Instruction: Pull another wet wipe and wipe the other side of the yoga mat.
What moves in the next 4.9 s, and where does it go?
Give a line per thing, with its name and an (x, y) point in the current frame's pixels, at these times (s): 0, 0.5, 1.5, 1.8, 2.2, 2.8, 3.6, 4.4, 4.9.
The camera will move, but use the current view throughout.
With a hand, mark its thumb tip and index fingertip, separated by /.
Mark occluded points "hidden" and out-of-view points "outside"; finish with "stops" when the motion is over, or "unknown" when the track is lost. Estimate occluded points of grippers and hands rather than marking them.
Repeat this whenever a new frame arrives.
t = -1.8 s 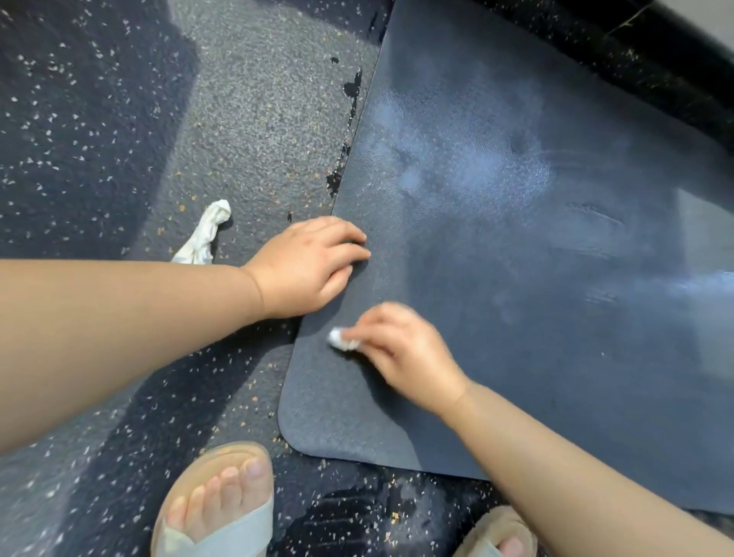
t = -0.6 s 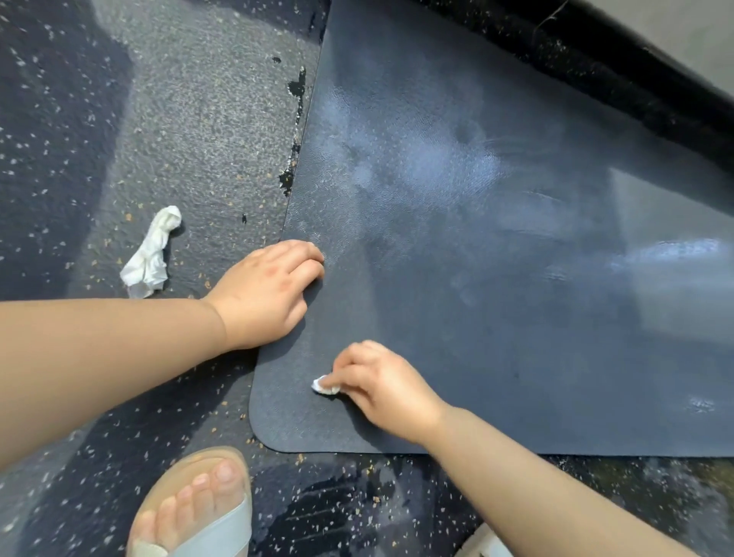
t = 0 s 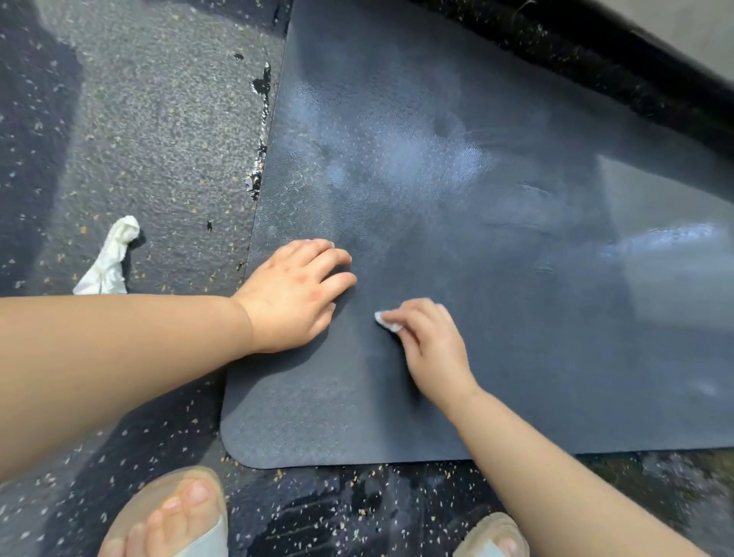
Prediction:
small crumpled white wet wipe: (388, 322) (453, 230) (445, 386) (468, 221) (443, 415) (471, 444) (507, 397) (456, 337) (462, 287)
left hand: (321, 308)/(338, 279) (350, 300)/(367, 271) (366, 300)/(384, 263) (361, 303)/(379, 266) (362, 348)/(387, 321) (362, 348)/(388, 319) (351, 347)/(379, 319) (318, 332)/(328, 301) (294, 309)/(300, 280)
right hand: (399, 324)/(382, 319) (464, 236)/(448, 227) (457, 386)/(446, 385) (476, 217)/(471, 211) (460, 411)/(446, 410) (484, 446)/(467, 439) (510, 405)/(503, 387) (457, 341)/(453, 329) (467, 292)/(467, 279)

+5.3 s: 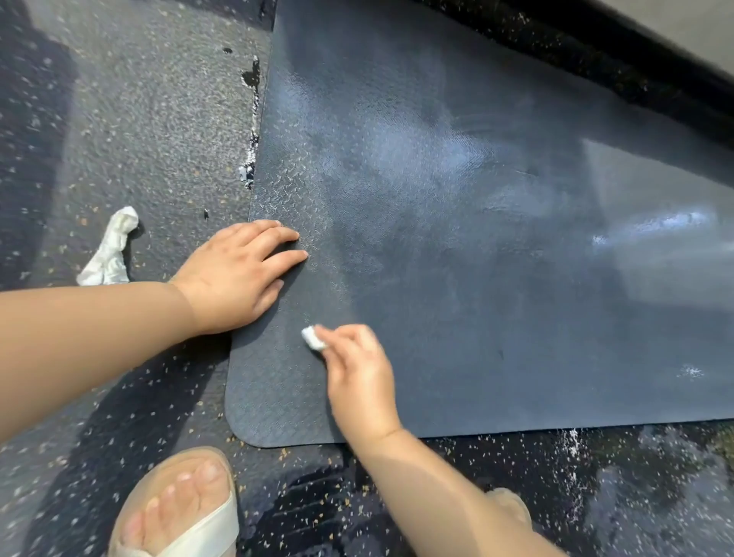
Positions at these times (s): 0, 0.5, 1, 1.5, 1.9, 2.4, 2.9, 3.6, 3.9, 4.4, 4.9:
small crumpled white wet wipe: (313, 338) (306, 301) (359, 211) (313, 192) (250, 291) (229, 393) (252, 345) (301, 408) (357, 301) (427, 375) (307, 430)
left hand: (283, 280)/(288, 257) (269, 265)/(276, 244) (256, 239)/(258, 214) (243, 233)/(257, 206) (239, 231)/(261, 200) (235, 246)/(262, 210) (249, 276)/(263, 233) (256, 326)/(277, 285) (266, 354)/(292, 317) stops
right hand: (321, 342)/(313, 333) (313, 307)/(302, 294) (364, 213)/(359, 205) (323, 194)/(313, 183) (265, 291)/(253, 285) (251, 399)/(228, 400) (271, 347)/(251, 345) (316, 412)/(298, 409) (368, 307)/(354, 298) (434, 385)/(420, 373) (320, 441)/(304, 431)

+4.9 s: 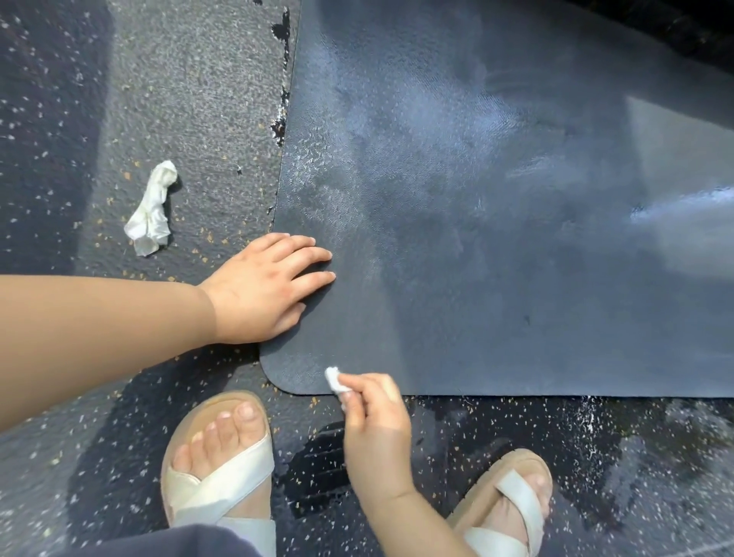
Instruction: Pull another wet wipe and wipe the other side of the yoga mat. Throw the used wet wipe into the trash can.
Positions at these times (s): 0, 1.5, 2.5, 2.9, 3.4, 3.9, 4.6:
small crumpled white wet wipe: (336, 381) (287, 342) (352, 236) outside hidden hidden hidden
twisted white wet wipe: (151, 209) (151, 209) (226, 169) hidden hidden hidden hidden
left hand: (293, 309)/(321, 274) (271, 270)/(298, 249) (237, 163)/(224, 161) outside unknown
right hand: (347, 392)/(333, 381) (296, 334)/(283, 334) (357, 220)/(344, 214) outside unknown

